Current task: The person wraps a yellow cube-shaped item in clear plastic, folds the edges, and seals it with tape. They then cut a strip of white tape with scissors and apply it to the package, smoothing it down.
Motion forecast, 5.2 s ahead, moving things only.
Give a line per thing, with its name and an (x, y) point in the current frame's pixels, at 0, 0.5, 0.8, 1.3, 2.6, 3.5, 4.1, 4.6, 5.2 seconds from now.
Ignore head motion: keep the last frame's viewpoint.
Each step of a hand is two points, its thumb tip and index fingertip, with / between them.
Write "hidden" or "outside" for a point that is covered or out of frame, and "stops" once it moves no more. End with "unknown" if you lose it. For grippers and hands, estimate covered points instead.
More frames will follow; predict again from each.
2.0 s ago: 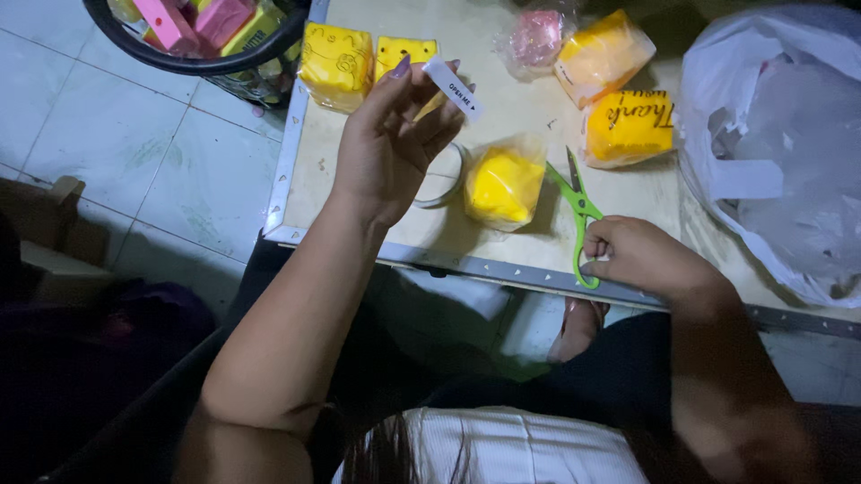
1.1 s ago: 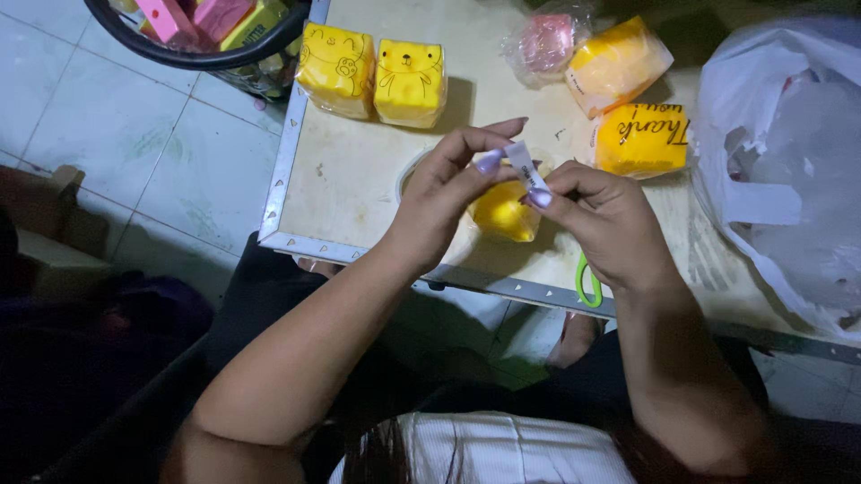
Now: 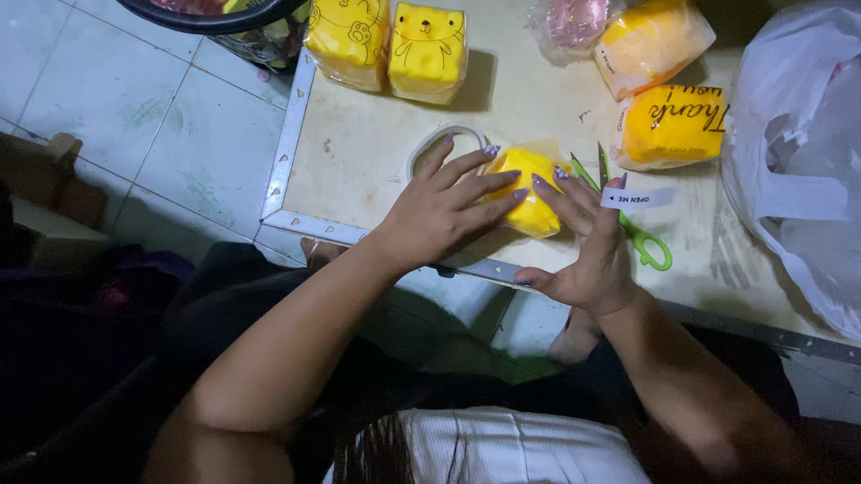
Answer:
white "open me" tape strip: (638, 199) (683, 124) (610, 85) (625, 68) (655, 103) (635, 113) (635, 106) (639, 102) (663, 75)
left hand: (489, 222)/(524, 193) (496, 241)/(523, 226) (495, 245)/(525, 228) (496, 241)/(525, 224) (500, 243)/(527, 228) (553, 148)/(554, 132) (546, 100)/(557, 90) (512, 169)/(512, 150) (526, 188)/(543, 159)
right hand: (513, 280)/(610, 178) (579, 189)/(658, 126) (536, 172)/(594, 91) (558, 155)/(608, 76) (553, 162)/(632, 109) (541, 187)/(613, 115) (540, 183)/(615, 114) (586, 152)/(615, 110) (563, 145)/(639, 93)

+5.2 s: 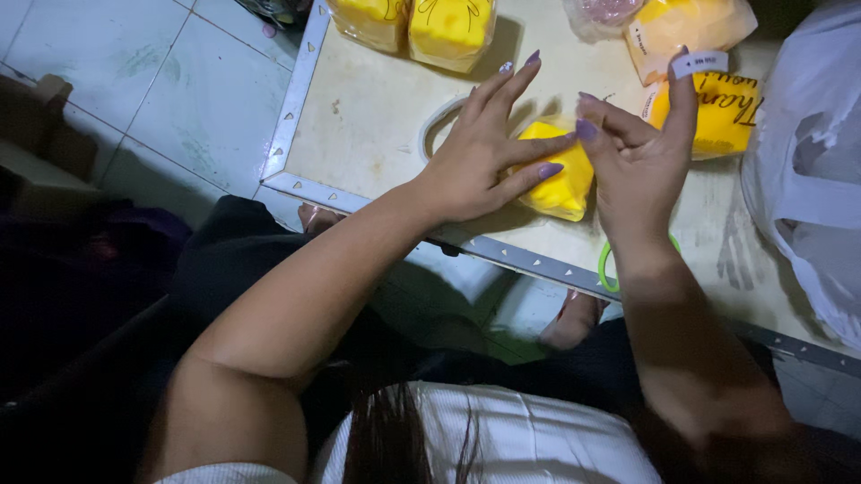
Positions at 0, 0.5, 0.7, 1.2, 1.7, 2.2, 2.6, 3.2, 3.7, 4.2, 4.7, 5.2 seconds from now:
white "open me" tape strip: (700, 63) (694, 60) (734, 55) (662, 62) (663, 63) (677, 57) (665, 84) (695, 192) (708, 145) (680, 125) stops
left hand: (550, 171)/(568, 142) (559, 170)/(563, 147) (556, 165)/(558, 151) (549, 176)/(559, 154) (531, 231)/(576, 182) (547, 197)/(556, 181) (536, 208)/(549, 193) (543, 203)/(557, 184) (543, 179)/(534, 175) (530, 192)/(533, 161) (519, 205)/(535, 173) (530, 232)/(557, 162)
right hand: (588, 130)/(671, 81) (588, 119)/(674, 70) (639, 111)/(719, 67) (574, 130)/(642, 75) (575, 131)/(641, 79) (577, 130)/(652, 68) (552, 164)/(642, 89) (576, 255)/(701, 168) (571, 184)/(691, 146) (567, 181)/(671, 133) (565, 180)/(662, 129) (560, 188)/(652, 128)

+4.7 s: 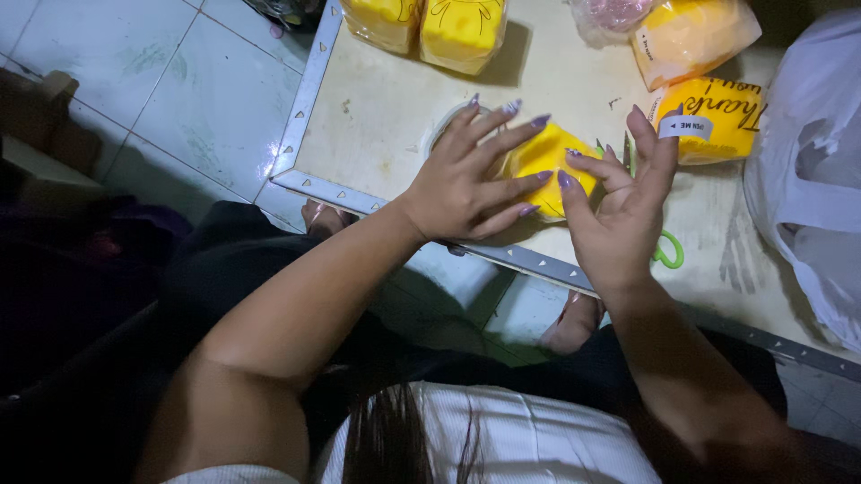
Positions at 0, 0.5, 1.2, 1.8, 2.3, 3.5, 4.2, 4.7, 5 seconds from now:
white "open me" tape strip: (686, 128) (684, 131) (668, 126) (622, 168) (566, 178) (569, 179) stops
left hand: (523, 208)/(540, 176) (534, 235)/(562, 166) (527, 237)/(542, 188) (526, 228)/(538, 195) (536, 227)/(546, 190) (535, 228)/(547, 192) (537, 227)/(556, 181) (537, 227)/(560, 171) (537, 220)/(549, 167)
right hand: (568, 184)/(667, 135) (563, 191)/(656, 134) (564, 191)/(641, 126) (635, 180)/(631, 177) (590, 195)/(583, 198) (572, 188)/(587, 199) (569, 192)/(593, 202) (570, 193)/(589, 200) (576, 195)/(588, 200)

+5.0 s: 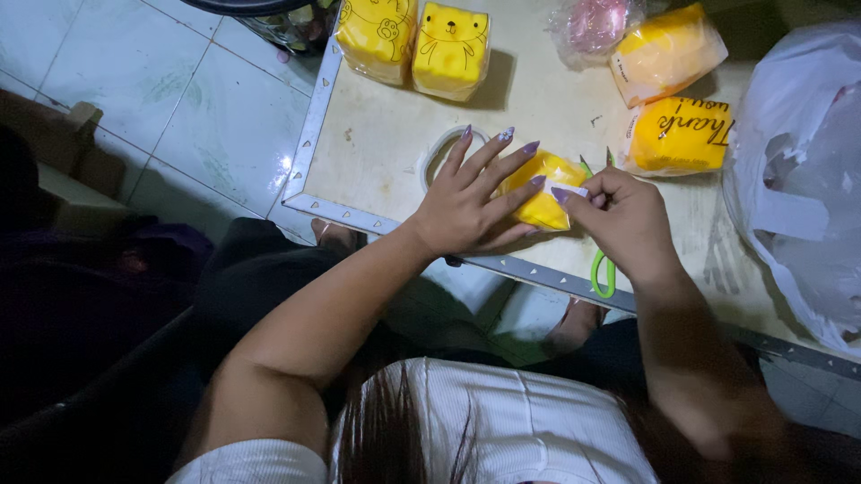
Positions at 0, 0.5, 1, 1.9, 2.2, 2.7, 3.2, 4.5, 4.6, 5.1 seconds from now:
yellow cube in clear plastic: (545, 190) (542, 191) (539, 192) (537, 192) (530, 190) (562, 181) stops
roll of white printed tape: (453, 161) (453, 161) (453, 161) (453, 161) (453, 161) (453, 161) (466, 160) (529, 162) (540, 161) (526, 171)
left hand: (531, 227)/(539, 178) (532, 226)/(536, 178) (533, 224)/(537, 175) (527, 225)/(533, 174) (527, 228)/(523, 172) (407, 110)/(409, 81) (455, 200)/(452, 194) (472, 129)/(495, 132) (477, 117)/(474, 113) (475, 121)/(525, 127)
right hand: (568, 203)/(579, 207) (576, 193)/(590, 197) (578, 191)/(591, 194) (607, 169)/(604, 196) (580, 191)/(587, 216) (622, 212)/(653, 213) (623, 186)/(654, 167) (568, 204)/(572, 176) (571, 201)/(571, 187) (602, 202)/(575, 182)

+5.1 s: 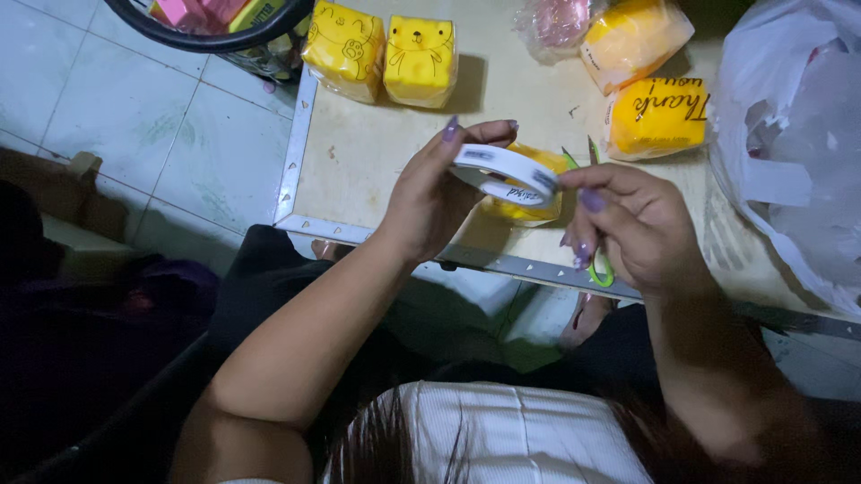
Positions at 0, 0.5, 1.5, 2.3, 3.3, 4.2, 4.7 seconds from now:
roll of white printed tape: (504, 175) (523, 182) (531, 219) (529, 223) (531, 241) (505, 213) (504, 212)
left hand: (448, 131)/(500, 131) (482, 155)/(519, 174) (506, 179)/(531, 178) (512, 187)/(531, 184) (523, 191)/(547, 195) (493, 164)/(501, 187) (490, 157)/(506, 181)
right hand: (585, 197)/(557, 180) (545, 233)/(525, 221) (555, 255)/(595, 195) (548, 263)/(579, 227) (564, 266)/(571, 260) (583, 240)/(594, 229) (552, 232)/(566, 200)

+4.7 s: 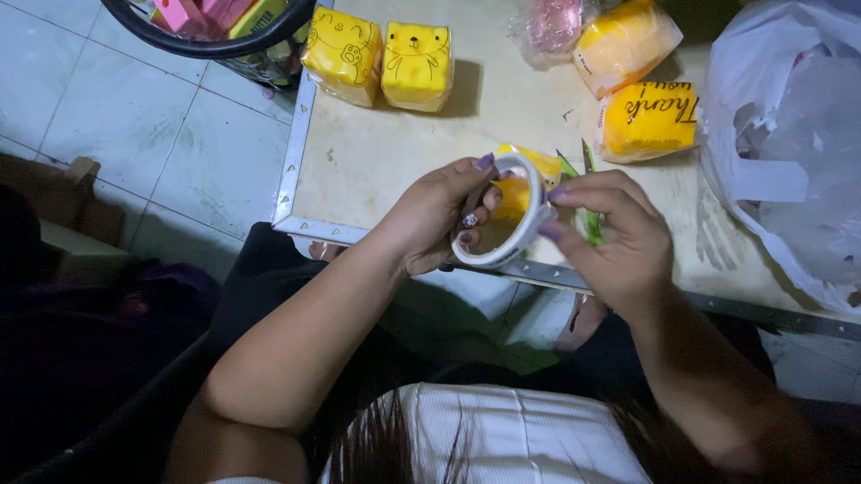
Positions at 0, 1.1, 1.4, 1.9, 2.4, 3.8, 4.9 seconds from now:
roll of white printed tape: (498, 210) (501, 222) (500, 221) (497, 226) (497, 232) (514, 231) (537, 263)
left hand: (484, 156)/(500, 180) (492, 184)/(509, 201) (497, 186)/(520, 203) (498, 187)/(513, 206) (499, 194)/(525, 214) (476, 202)/(497, 152) (515, 287)/(543, 183)
right hand: (546, 229)/(559, 196) (559, 210)/(563, 203) (574, 200)/(576, 193) (553, 221)/(565, 214) (577, 237)/(563, 220) (545, 250)/(550, 237) (552, 299)/(569, 294)

